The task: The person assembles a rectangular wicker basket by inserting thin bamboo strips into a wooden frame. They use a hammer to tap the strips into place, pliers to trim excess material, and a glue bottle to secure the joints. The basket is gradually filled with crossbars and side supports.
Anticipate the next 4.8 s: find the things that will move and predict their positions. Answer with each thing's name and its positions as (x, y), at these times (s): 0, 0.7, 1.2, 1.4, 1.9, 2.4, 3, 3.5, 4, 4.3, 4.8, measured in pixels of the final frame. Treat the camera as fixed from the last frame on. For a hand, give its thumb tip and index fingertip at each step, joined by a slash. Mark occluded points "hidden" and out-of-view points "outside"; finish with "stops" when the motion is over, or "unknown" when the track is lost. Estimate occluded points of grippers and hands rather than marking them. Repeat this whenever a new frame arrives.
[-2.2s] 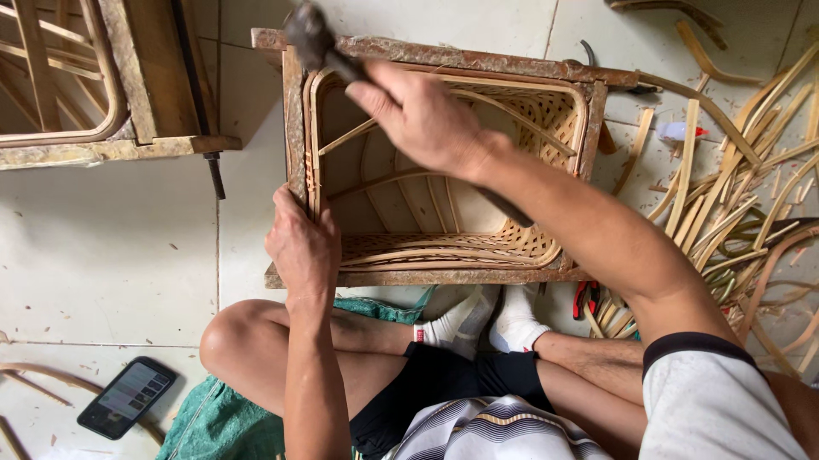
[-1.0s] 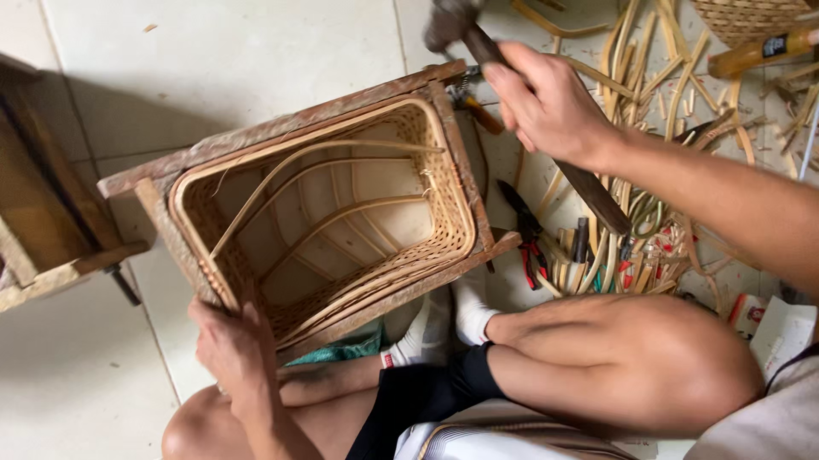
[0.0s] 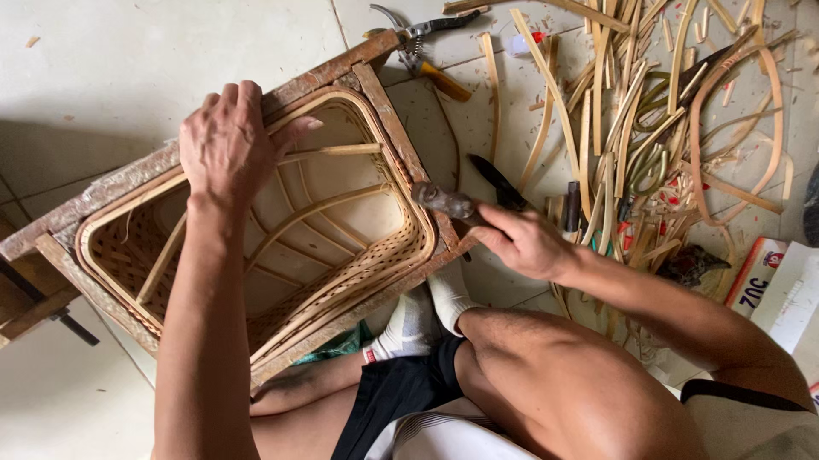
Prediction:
wicker basket in wooden frame: (256, 230) (250, 222) (250, 227) (249, 230) (255, 229) (259, 230) (260, 228) (236, 194) (247, 192) stops
hammer: (493, 224) (489, 227) (542, 249) (523, 252) (510, 267) (527, 261) (501, 260) (500, 270) stops
red-handled pliers: (516, 235) (516, 235) (516, 235) (516, 235) (516, 235) (516, 235) (516, 235) (516, 235) (512, 228) (518, 222) (597, 247)
black-bladed knife: (505, 189) (505, 189) (505, 189) (505, 189) (505, 189) (505, 189) (505, 189) (500, 189) (575, 157) stops
left hand: (308, 127)/(249, 116) (313, 126)/(274, 97) (414, 193)/(396, 168) (444, 208)/(399, 171) (406, 274)/(398, 250) (421, 205)/(405, 210) (419, 192)/(407, 196) (362, 141)/(353, 149) (378, 133)/(365, 142) (400, 128)/(386, 136) (401, 132)/(388, 136)
right hand: (477, 234)/(465, 219) (478, 238)/(472, 225) (527, 349)/(515, 316) (506, 407)/(487, 358) (514, 273)/(508, 259) (517, 272)/(517, 258) (490, 291)/(489, 272) (513, 226)/(519, 212) (499, 258)/(521, 226) (524, 246)/(542, 219) (545, 260)/(516, 248)

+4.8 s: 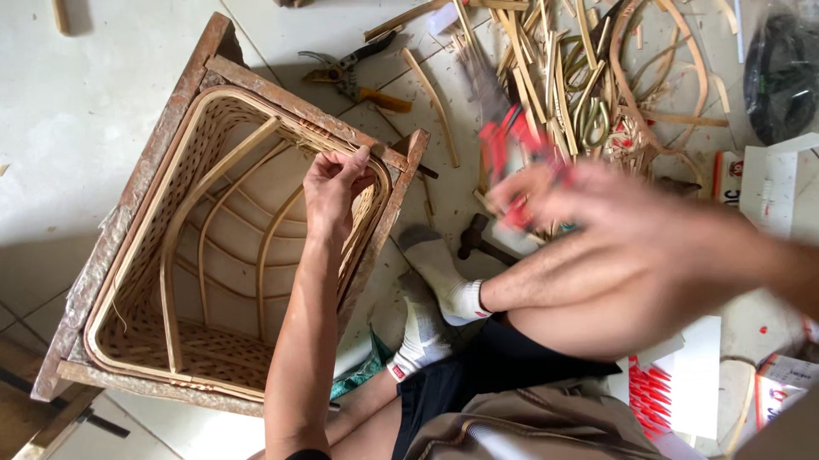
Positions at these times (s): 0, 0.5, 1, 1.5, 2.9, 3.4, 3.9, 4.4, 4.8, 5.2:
wicker basket in wooden frame: (233, 243) (243, 249) (245, 257) (251, 258) (247, 272) (248, 265) (250, 252) (262, 225) (262, 248) (270, 261)
red-handled pliers: (509, 141) (375, 224) (353, 201) (349, 200) (324, 52) (396, 69) (444, 168) (495, 136) (488, 164) (315, 64)
left hand: (362, 153)/(351, 161) (374, 169)/(364, 178) (381, 179)/(367, 188) (385, 180)/(375, 185) (401, 238)/(394, 230) (397, 290)/(343, 249) (384, 282)/(352, 262) (394, 260)/(344, 225) (223, 172)/(128, 140) (228, 164)/(167, 154)
right hand: (526, 222)/(497, 220) (399, 291)/(378, 263) (386, 282)/(366, 259) (397, 283)/(379, 281) (437, 140)/(400, 123) (481, 161)/(478, 138) (471, 207)/(481, 194) (499, 155)/(511, 160) (489, 185)/(501, 178) (373, 130)/(377, 139)

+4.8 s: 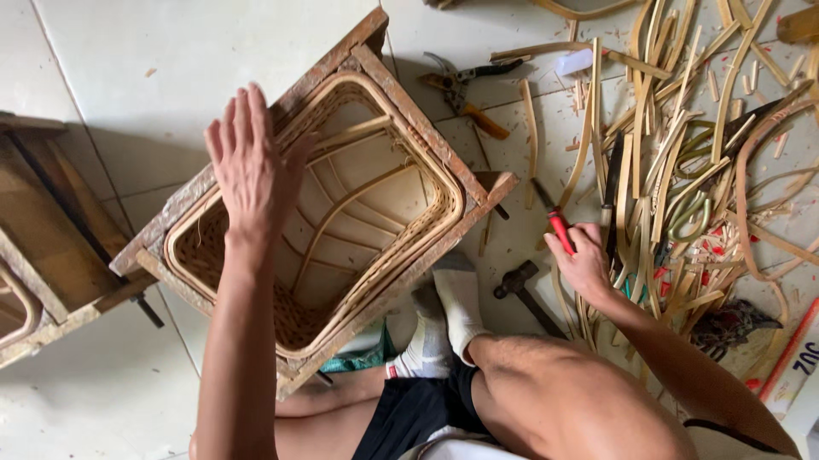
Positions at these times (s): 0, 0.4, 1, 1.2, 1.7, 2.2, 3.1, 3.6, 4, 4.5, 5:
wicker basket in wooden frame: (317, 215) (320, 229) (323, 210) (323, 210) (323, 210) (323, 210) (318, 217) (324, 228) (327, 229) (332, 229) (345, 215)
red-handled pliers: (557, 224) (433, 123) (502, 106) (537, 183) (545, 207) hidden hidden hidden hidden hidden hidden
thin bamboo strip: outside outside outside outside outside (326, 164) (392, 155) (265, 224) (280, 231) (280, 233) (313, 226)
left hand: (312, 134)/(247, 82) (319, 126)/(273, 100) (285, 77)/(266, 70) (241, 11)/outside (188, 17)/(192, 22) (256, 301)/(205, 281) (246, 288)/(195, 285) (251, 311)/(203, 306) (252, 314)/(203, 310) (257, 312)/(207, 307) (264, 295)/(217, 286)
right hand: (549, 236)/(564, 234) (459, 150)/(459, 158) (513, 134)/(522, 138) (542, 207)/(550, 207) (557, 199)/(578, 175) (388, 176)/(358, 138) (402, 172)/(374, 141) (233, 272)/(205, 267) (239, 278)/(212, 273) (234, 285)/(206, 281) (278, 269)/(262, 270)

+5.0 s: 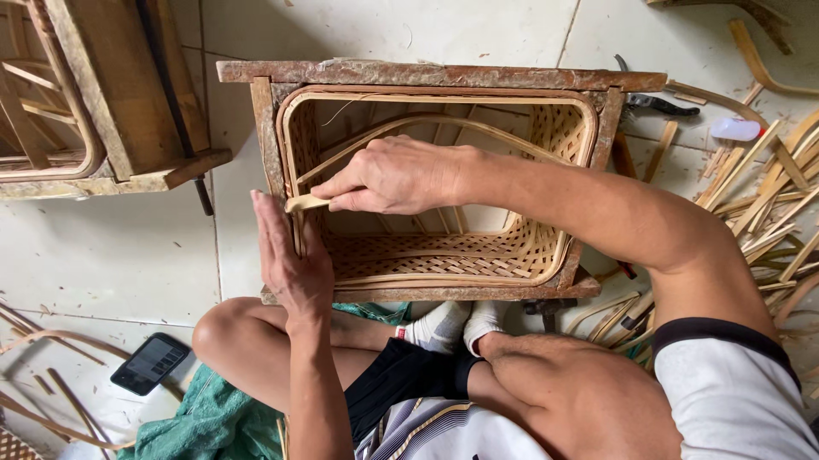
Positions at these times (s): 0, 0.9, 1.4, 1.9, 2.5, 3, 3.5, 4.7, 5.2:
wicker basket in wooden frame: (433, 189) (359, 181) (344, 174) (361, 184) (389, 179) (421, 185) (425, 187) (350, 186) (359, 216)
thin bamboo strip: (397, 185) (355, 157) (427, 166) stops
thin bamboo strip: hidden hidden hidden (561, 28) (377, 208) (397, 215) (405, 212) (416, 217) (416, 217)
left hand: (304, 220)/(265, 194) (242, 225)/(183, 207) (237, 239)/(205, 212) (260, 245)/(223, 224) (287, 251)/(245, 233) (297, 249)/(263, 227) (297, 246)/(297, 220) (413, 111)/(393, 12) (425, 140)/(386, 73)
right hand: (337, 208)/(316, 198) (299, 193)/(291, 164) (653, 99)/(639, 94) (485, 120)/(500, 77) (309, 227)/(277, 201) (332, 240)/(302, 220) (338, 241)/(315, 229) (590, 98)/(595, 83) unknown

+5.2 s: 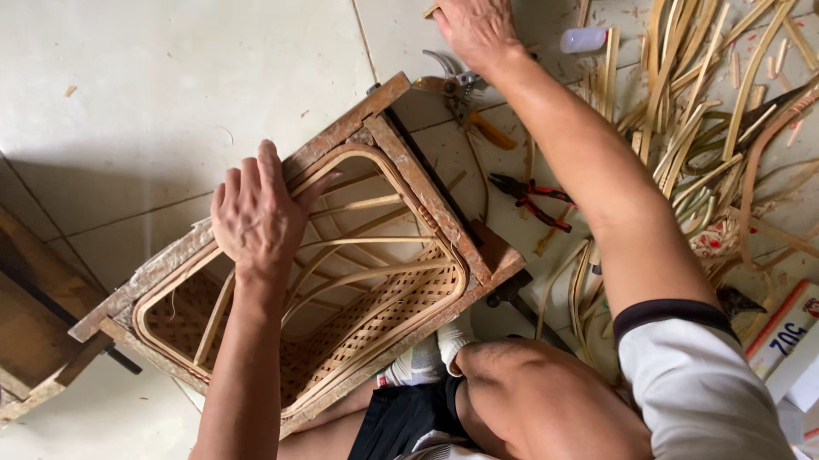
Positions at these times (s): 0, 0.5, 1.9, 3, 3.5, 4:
wicker basket in wooden frame: (305, 281) (290, 260) (288, 249) (290, 261) (304, 252) (298, 250)
thin bamboo strip: hidden hidden (386, 204) (391, 238) (388, 248) (388, 248)
left hand: (330, 184)/(261, 146) (403, 266)/(351, 212) (419, 324)/(397, 283) (298, 160)/(315, 133) (297, 180)/(238, 178) (338, 278)/(294, 259)

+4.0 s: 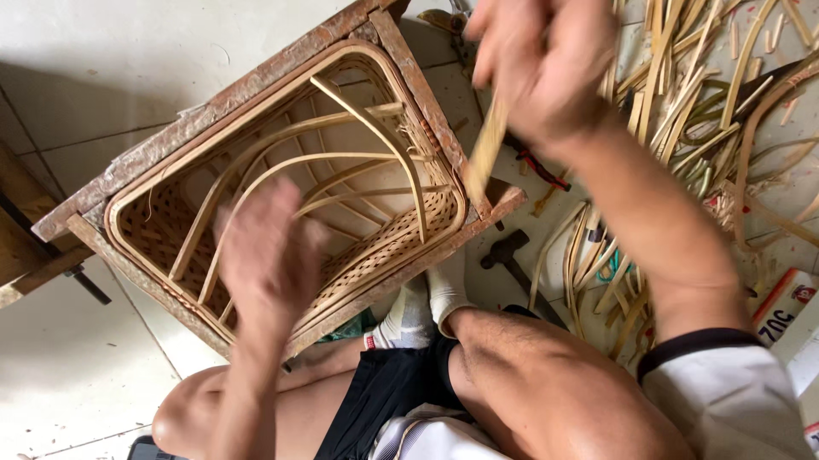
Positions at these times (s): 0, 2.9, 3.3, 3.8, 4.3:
wicker basket in wooden frame: (288, 185) (318, 176) (324, 171) (327, 172) (287, 197)
thin bamboo strip: hidden (472, 140) (334, 156) (335, 177) (299, 215)
left hand: (328, 223)/(283, 190) (368, 308)/(359, 276) (379, 298)/(370, 272) (350, 285)/(326, 253) (186, 167)/(204, 142)

